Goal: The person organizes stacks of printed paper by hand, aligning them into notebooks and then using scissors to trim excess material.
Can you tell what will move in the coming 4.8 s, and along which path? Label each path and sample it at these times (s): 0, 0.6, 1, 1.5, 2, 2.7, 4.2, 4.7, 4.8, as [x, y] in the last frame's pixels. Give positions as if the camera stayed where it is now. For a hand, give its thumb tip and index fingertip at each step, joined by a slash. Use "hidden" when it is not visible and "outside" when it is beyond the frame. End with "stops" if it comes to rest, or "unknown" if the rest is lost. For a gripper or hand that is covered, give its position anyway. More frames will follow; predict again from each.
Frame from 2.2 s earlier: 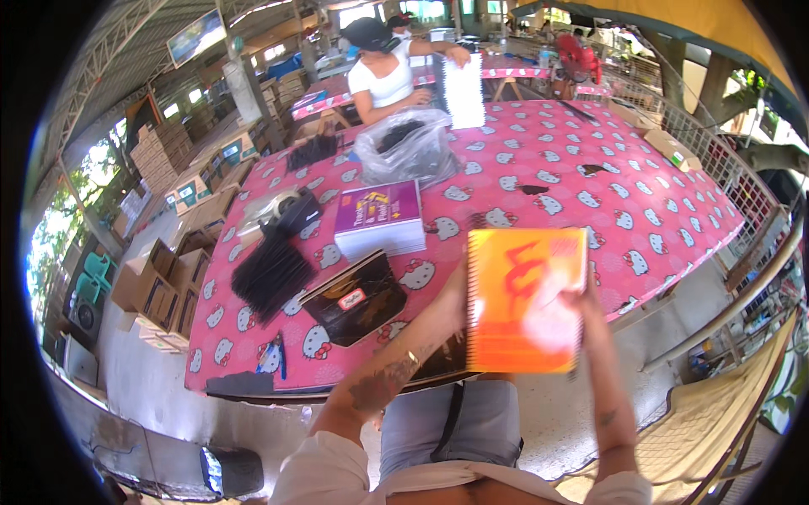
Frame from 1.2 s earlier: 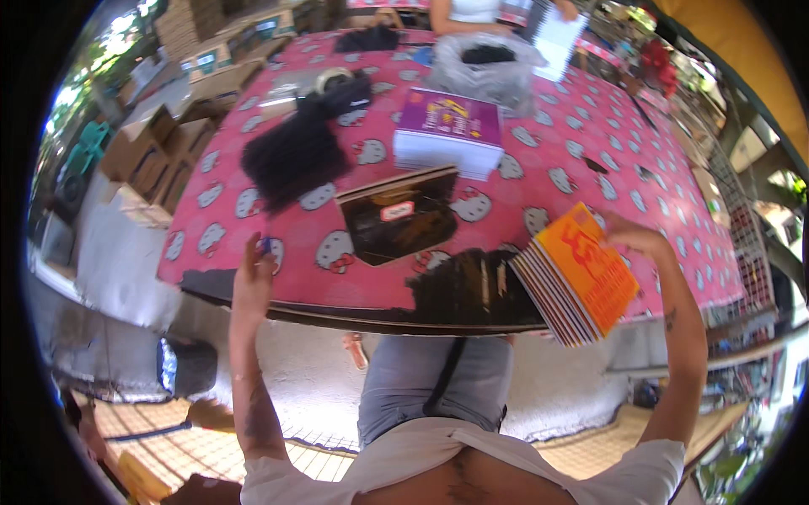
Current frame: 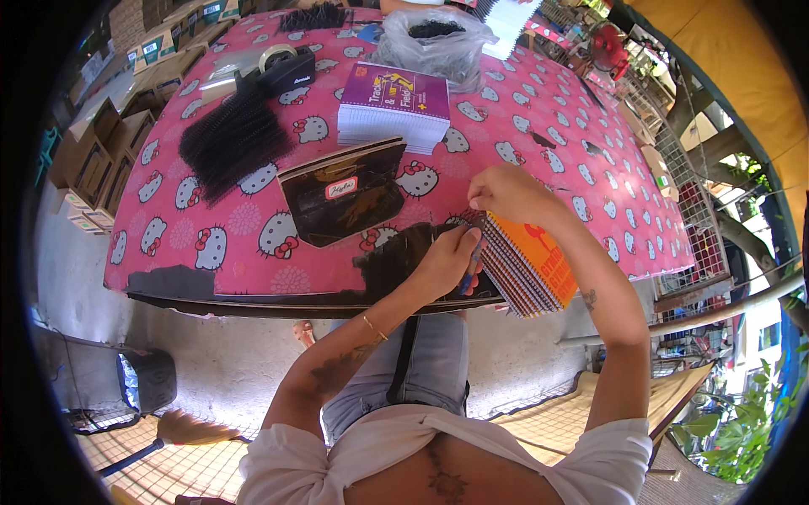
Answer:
blue-handled cutters: [471, 263] [470, 262] [467, 262] [466, 262] [464, 262] [459, 272] [454, 264] stops
left hand: [477, 232]/[483, 249] [474, 239]/[478, 252] [476, 241]/[478, 255] [475, 243]/[476, 256] [474, 245]/[474, 257] [468, 257]/[468, 269] [464, 247]/[462, 261] stops
right hand: [475, 205]/[475, 200] [470, 208]/[470, 200] [473, 203]/[472, 195] [471, 209]/[470, 204] [465, 212]/[463, 210] [457, 218]/[466, 210] [457, 230]/[464, 216] [448, 221]/[458, 209] [451, 227]/[462, 214]

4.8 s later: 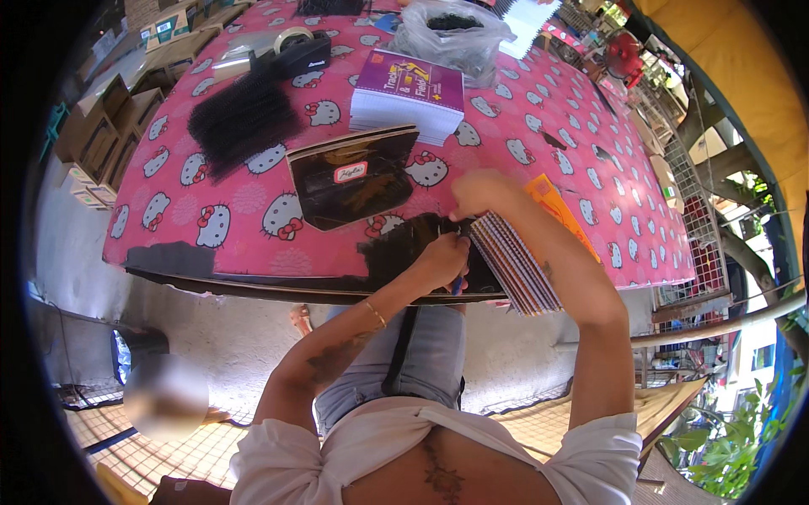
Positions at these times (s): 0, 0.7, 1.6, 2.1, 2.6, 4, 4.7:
blue-handled cutters: [458, 261] [458, 261] [448, 228] [471, 247] [466, 249] [454, 257] [457, 261]
left hand: [468, 238]/[465, 255] [470, 236]/[464, 254] [449, 227]/[450, 226] [467, 226]/[476, 235] [461, 228]/[470, 240] [456, 234]/[461, 248] [453, 235]/[460, 252]
right hand: [459, 220]/[471, 208] [468, 221]/[466, 210] [497, 161]/[495, 149] [496, 173]/[500, 161] unknown

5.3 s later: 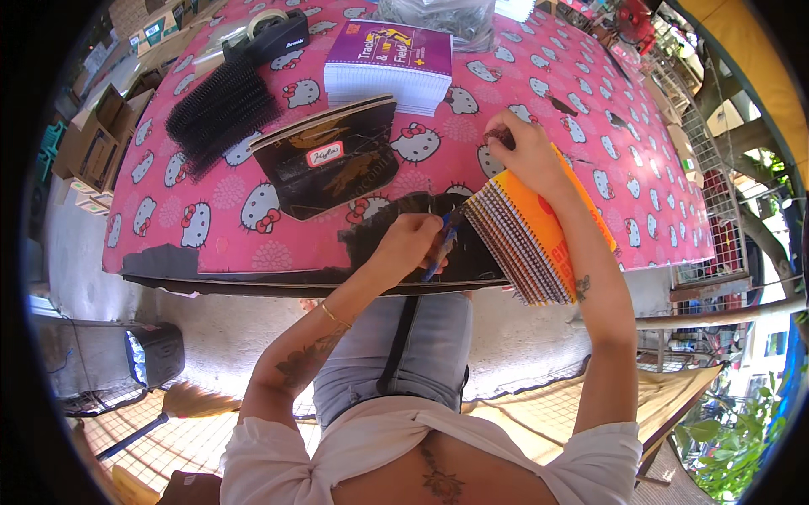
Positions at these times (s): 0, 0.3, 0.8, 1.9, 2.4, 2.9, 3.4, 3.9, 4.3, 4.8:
stack of orange spiral notebooks: [531, 232] [531, 232] [531, 232] [531, 232] [531, 232] [531, 232] [531, 232] [560, 222] [600, 251] [583, 245]
blue-handled cutters: [440, 244] [441, 246] [444, 243] hidden [434, 238] [425, 221] [417, 203] [415, 216] stops
left hand: [438, 221]/[448, 237] [436, 221]/[443, 241] [439, 216]/[447, 238] [451, 229]/[442, 222] [439, 215]/[438, 231] [433, 217]/[425, 207] [430, 229]/[435, 201] [475, 256]/[469, 232] [518, 177]/[529, 200] [504, 143]/[510, 165]
right hand: [490, 142]/[493, 130] [492, 142]/[494, 130] [492, 143]/[494, 131] [491, 144]/[493, 133] [492, 140]/[493, 127] [556, 94]/[548, 88] outside [580, 210]/[566, 212] [571, 284]/[556, 278] [522, 301]/[510, 287]

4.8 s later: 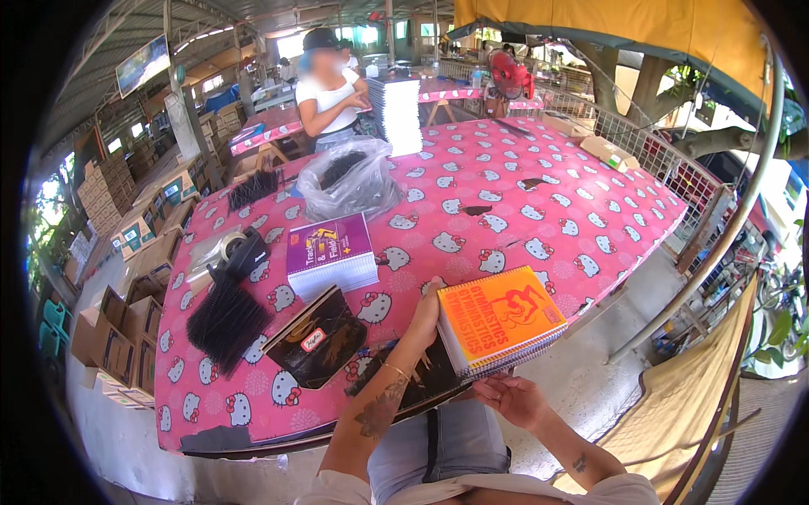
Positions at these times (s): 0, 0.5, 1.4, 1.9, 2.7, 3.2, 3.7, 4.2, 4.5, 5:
stack of orange spiral notebooks: [501, 321] [503, 332] [515, 346] [483, 308] [459, 325] [472, 328] stops
blue-handled cutters: [391, 360] [391, 360] [391, 360] [391, 360] [388, 343] [435, 353] [443, 351] [442, 342] [443, 358] [441, 348]
left hand: [430, 275]/[446, 286] [462, 271]/[477, 282] [493, 333]/[494, 321] [453, 287]/[460, 289] [384, 342]/[388, 336] [413, 343]/[424, 339] [435, 343]/[447, 340] [431, 322]/[444, 328] [436, 334]/[448, 340] [432, 331]/[444, 340]
right hand: [505, 379]/[490, 375] [482, 383]/[467, 375] [583, 353]/[555, 344] [545, 315]/[519, 308] [448, 355]/[422, 292] [424, 329]/[402, 300] [418, 302]/[420, 294] [419, 300]/[422, 293] [416, 297]/[418, 290] [418, 303]/[416, 297]

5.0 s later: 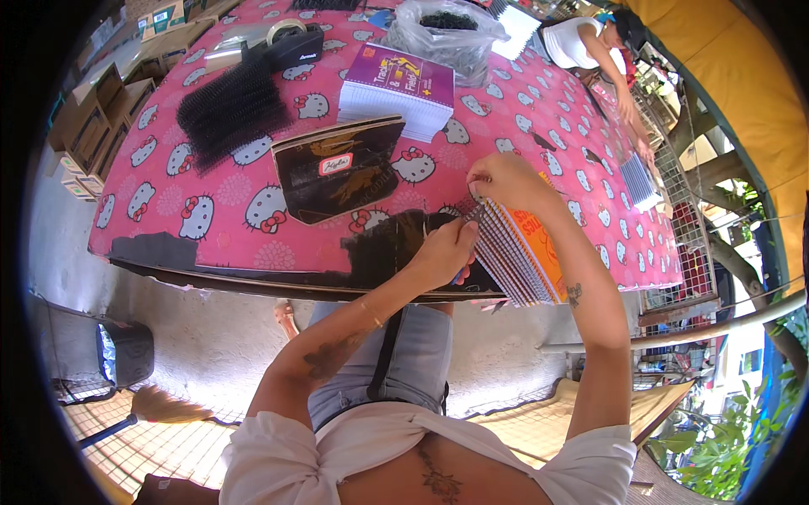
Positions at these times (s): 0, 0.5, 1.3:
right hand: [474, 190]/[472, 183] [471, 193]/[466, 187] [459, 207]/[467, 200]

